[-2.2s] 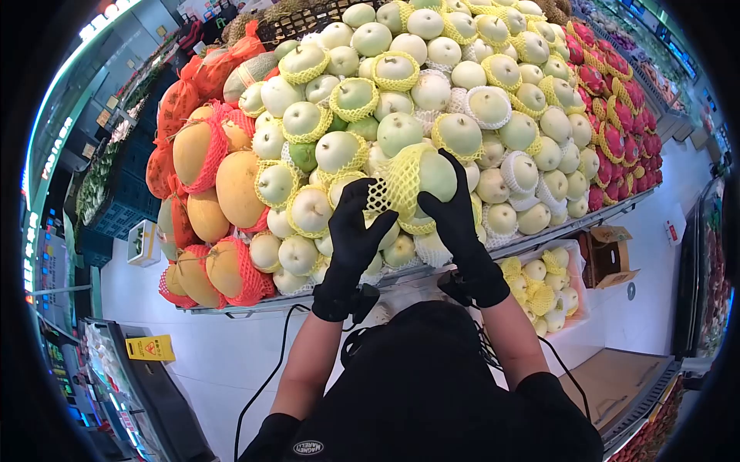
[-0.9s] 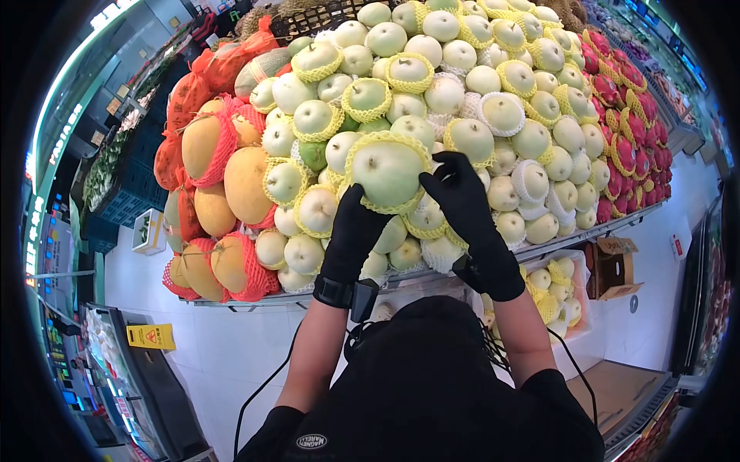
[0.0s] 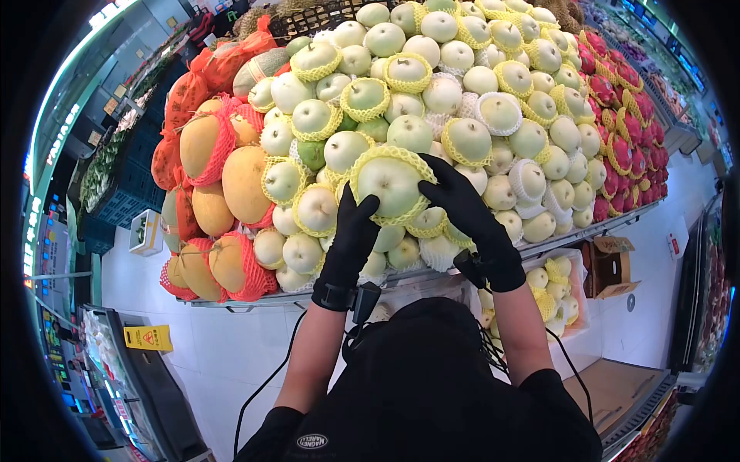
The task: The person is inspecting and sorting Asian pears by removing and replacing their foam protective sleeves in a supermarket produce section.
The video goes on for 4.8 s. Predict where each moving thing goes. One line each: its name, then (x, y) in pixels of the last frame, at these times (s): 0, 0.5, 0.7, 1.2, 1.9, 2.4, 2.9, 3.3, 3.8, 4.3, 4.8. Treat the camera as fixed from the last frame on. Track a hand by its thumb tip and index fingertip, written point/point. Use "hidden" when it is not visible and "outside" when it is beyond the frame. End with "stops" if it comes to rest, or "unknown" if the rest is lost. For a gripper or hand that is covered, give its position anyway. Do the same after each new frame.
large pale green pear: (388, 185) (387, 184) (389, 186) (393, 184) (385, 182) (419, 180) (411, 191) (395, 198) (352, 224) (390, 194) (468, 91)
yellow foam net sleeve: (390, 185) (387, 184) (387, 186) (379, 185) (376, 184) (421, 180) (409, 192) (390, 199) (342, 226) (379, 194) (456, 88)
left hand: (374, 196)/(369, 168) (379, 192)/(375, 171) (389, 199)/(381, 173) (384, 222)/(380, 181) (380, 210)/(369, 170) (376, 192)/(367, 162) (391, 209)/(382, 163) (391, 244)/(363, 180) (365, 258)/(318, 201) (402, 237)/(356, 172) (378, 184)/(341, 146)
right hand: (417, 185)/(415, 157) (405, 227)/(424, 147) (389, 226)/(411, 151) (388, 226)/(408, 161) (400, 200)/(417, 154) (439, 166)/(420, 157) (424, 184)/(422, 159) (407, 184)/(402, 168) (348, 232)/(360, 191) (376, 205)/(399, 162) (448, 108)/(478, 68)

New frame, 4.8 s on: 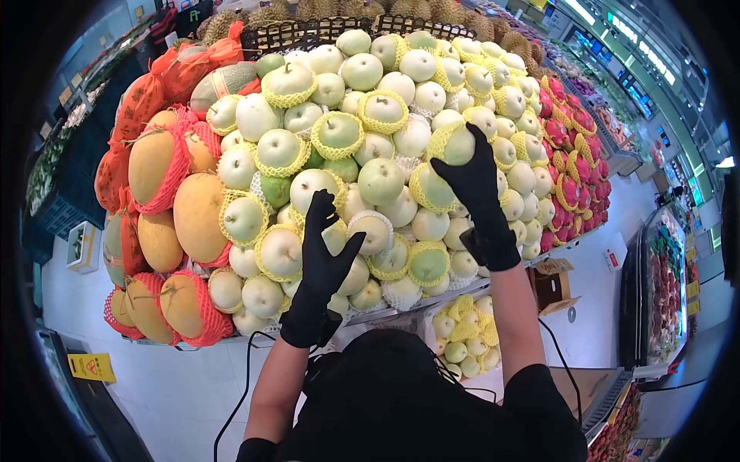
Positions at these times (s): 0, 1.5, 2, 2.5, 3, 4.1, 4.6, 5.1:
large pale green pear: (454, 146) (449, 120) stops
yellow foam net sleeve: (447, 143) (447, 122) stops
left hand: (362, 237)/(326, 195) (337, 232)/(328, 211) (310, 244)/(311, 252) (285, 271)/(290, 286) (287, 283)/(294, 287) (417, 331)/(415, 342) (451, 341)/(447, 354) (456, 349)/(456, 354)
right hand: (435, 161)/(469, 125) (463, 117)/(473, 100) (466, 184)/(470, 203) (447, 288)/(443, 292) (442, 326)/(439, 322) (474, 377)/(474, 377) (483, 382)/(480, 378) (493, 371)/(490, 376)

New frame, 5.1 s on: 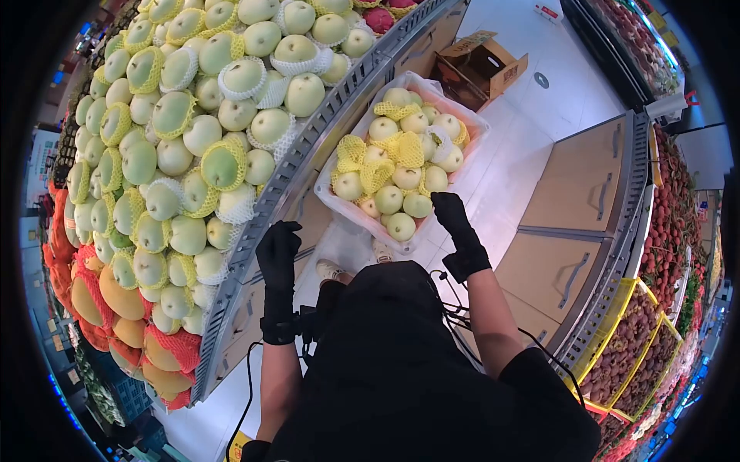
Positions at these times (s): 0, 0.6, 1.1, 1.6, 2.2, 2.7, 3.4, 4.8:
white foam net sleeve: (437, 143) (437, 143) (437, 143) (438, 139) (404, 121) (328, 175) (336, 189) (300, 211)
left hand: (280, 226)/(297, 228) (276, 229)/(285, 225) (272, 231)/(282, 226) (270, 231)/(282, 227) (282, 218)/(286, 211) (316, 212)/(306, 188) (306, 217)/(319, 198) (293, 238)/(281, 220)
right hand: (429, 197)/(433, 205) (443, 180)/(441, 172) (436, 160)/(437, 146) (447, 143)/(450, 135) (427, 129)/(434, 115) (355, 173)/(352, 157) (358, 172)/(358, 160) (444, 166)/(448, 159)

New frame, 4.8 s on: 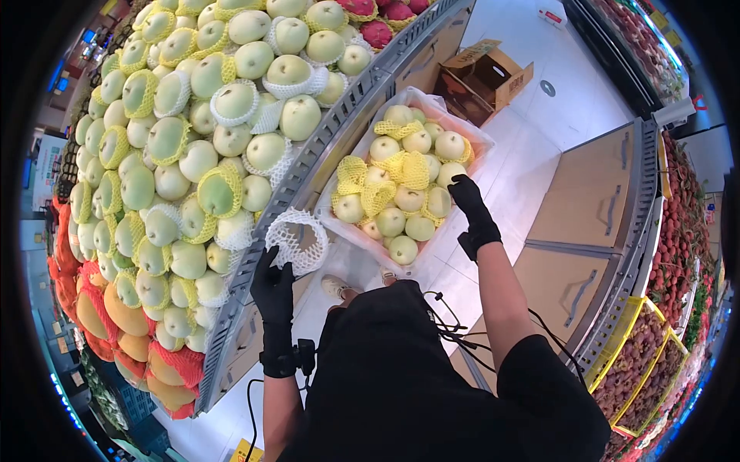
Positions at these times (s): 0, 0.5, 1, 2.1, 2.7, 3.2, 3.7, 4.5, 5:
white foam net sleeve: (296, 241) (302, 237) (301, 241) (291, 238) (237, 261) (181, 285) (152, 298) (133, 304) (105, 293)
round whitish pear: (449, 146) (449, 146) (446, 142) (456, 157) (341, 183) (185, 228) (142, 255) (111, 284) (116, 312)
left hand: (289, 269)/(277, 250) (294, 261)/(281, 243) (293, 264)/(280, 247) (285, 263)/(272, 246) (236, 286)/(220, 269) (186, 309)/(172, 296) (160, 320)/(147, 310) (139, 325)/(133, 318) (125, 320)/(119, 301)
right hand: (447, 187)/(452, 179) (449, 186)/(458, 167) (444, 154)/(455, 135) (460, 158)/(456, 151) (321, 210)/(337, 172) (182, 259)/(190, 213) (148, 275)/(138, 238) (125, 301)/(96, 264) (132, 326)/(101, 298)

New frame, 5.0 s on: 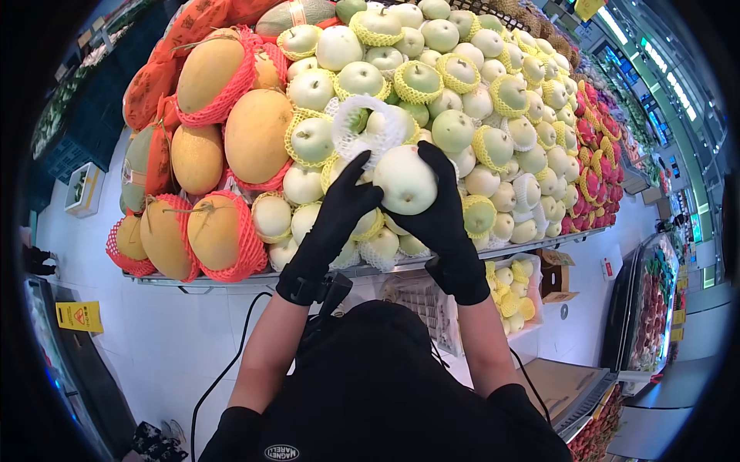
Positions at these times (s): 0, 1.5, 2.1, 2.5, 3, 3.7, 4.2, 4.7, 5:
white foam net sleeve: (369, 129) (337, 122) (377, 137) (359, 144) (345, 139) (370, 129) (380, 136) (380, 131) (379, 128)
round whitish pear: (406, 180) (374, 184) (372, 175) (378, 173) (430, 167) (395, 171) (366, 169) (382, 165) (385, 167)
left hand: (379, 190)/(368, 157) (377, 205)/(350, 151) (382, 193)/(362, 164) (342, 165)/(370, 163) (346, 170)/(346, 154) (378, 183)/(369, 151) (397, 207)/(383, 174) (392, 202)/(380, 168) (393, 204)/(378, 164)
right hand: (386, 209)/(420, 151) (383, 213)/(405, 154) (372, 213)/(400, 154) (361, 204)/(396, 145) (450, 171)/(432, 148) (424, 174)/(417, 156) (405, 180)/(402, 161) (415, 170)/(406, 157) (411, 174)/(404, 155)

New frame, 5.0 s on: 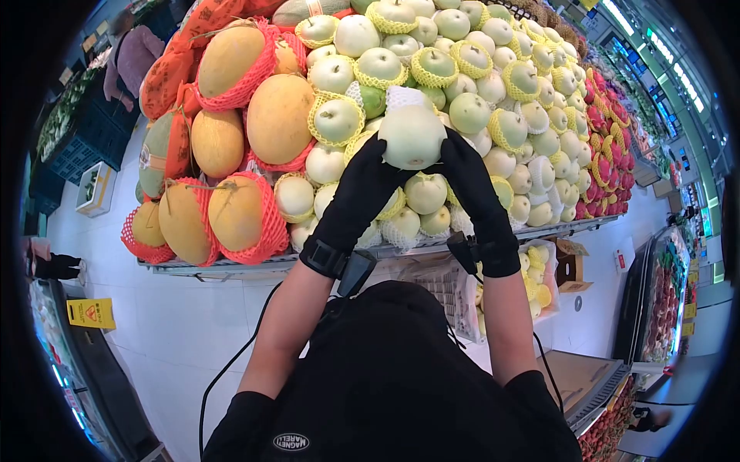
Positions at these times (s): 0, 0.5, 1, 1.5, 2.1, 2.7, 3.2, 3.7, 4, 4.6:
white foam net sleeve: (406, 100) (404, 103) (379, 99) (386, 104) (386, 139) (428, 129) (420, 141) (407, 151) (400, 155) (404, 157)
round whitish pear: (412, 137) (430, 134) (411, 147) (429, 159) (462, 147) (441, 146) (440, 149) (413, 154) (400, 150) (404, 155)
left hand: (420, 171)/(405, 134) (401, 143)/(401, 130) (409, 171)/(380, 124) (396, 157)/(384, 125) (375, 157)/(372, 137) (408, 174)/(426, 133) (413, 164)/(401, 132) (405, 157)/(408, 148) (375, 155)/(394, 143) (392, 171)/(388, 142)
right hand: (436, 144)/(428, 128) (414, 160)/(457, 113) (410, 181)/(441, 114) (425, 177)/(441, 136) (473, 157)/(462, 133) (421, 163)/(446, 129) (425, 172)/(448, 127) (401, 183)/(433, 124) (438, 161)/(442, 141) (434, 181)/(449, 136)

